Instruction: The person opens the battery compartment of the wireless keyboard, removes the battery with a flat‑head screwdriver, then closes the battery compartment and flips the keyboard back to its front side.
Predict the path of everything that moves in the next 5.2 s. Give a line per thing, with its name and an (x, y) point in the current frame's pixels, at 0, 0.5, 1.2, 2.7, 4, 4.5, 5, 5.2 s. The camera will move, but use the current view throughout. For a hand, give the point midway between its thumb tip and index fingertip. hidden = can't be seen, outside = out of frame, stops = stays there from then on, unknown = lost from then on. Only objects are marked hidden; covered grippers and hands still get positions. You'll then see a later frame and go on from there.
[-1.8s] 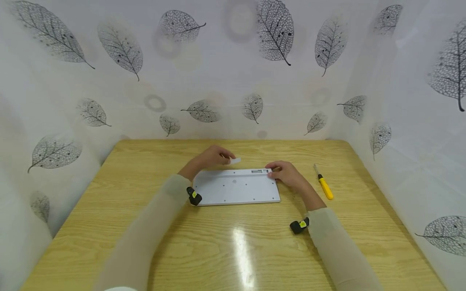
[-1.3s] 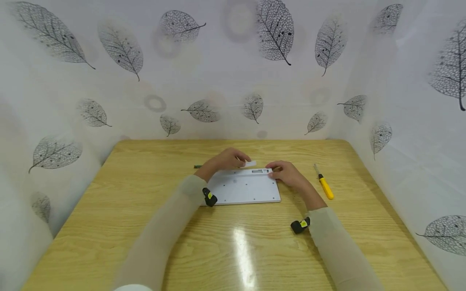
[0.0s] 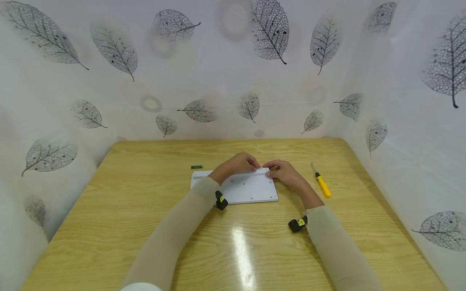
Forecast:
white wireless keyboard: (234, 186) (234, 186) (234, 186) (234, 186) (237, 187) (238, 181) (237, 175) (239, 172)
left hand: (258, 169) (258, 169) (257, 169) (265, 170) (272, 168) (272, 159) (269, 149) (270, 144)
right hand: (265, 170) (265, 170) (265, 170) (270, 172) (276, 187) (279, 179) (278, 172) (278, 167)

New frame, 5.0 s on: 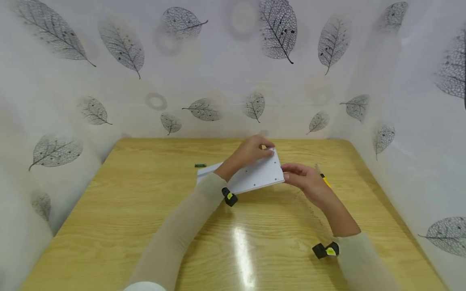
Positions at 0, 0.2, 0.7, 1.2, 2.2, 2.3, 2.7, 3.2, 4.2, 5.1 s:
white wireless keyboard: (241, 175) (243, 171) (252, 163) (263, 158) (273, 156) (272, 155) (267, 154) (264, 156) (248, 159) (232, 164)
left hand: (274, 150) (275, 144) (275, 128) (277, 114) (274, 111) (272, 111) (264, 113) (263, 124) (235, 136) (201, 148)
right hand: (282, 172) (283, 168) (287, 152) (292, 135) (284, 131) (282, 131) (275, 131) (268, 131) (249, 153) (252, 176)

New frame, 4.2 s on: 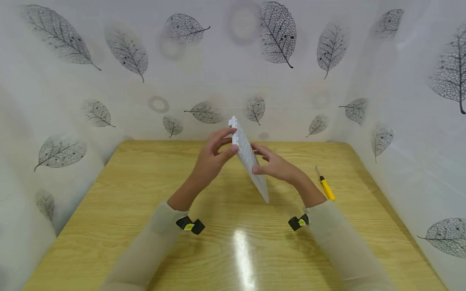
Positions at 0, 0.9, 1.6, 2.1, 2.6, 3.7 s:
white wireless keyboard: (249, 160) (233, 165) (236, 176) (238, 184) (238, 186) (238, 189)
left hand: (236, 138) (202, 149) (198, 173) (197, 188) (197, 194) (196, 197)
right hand: (249, 155) (253, 177) (262, 181) (264, 184) (263, 186) (263, 189)

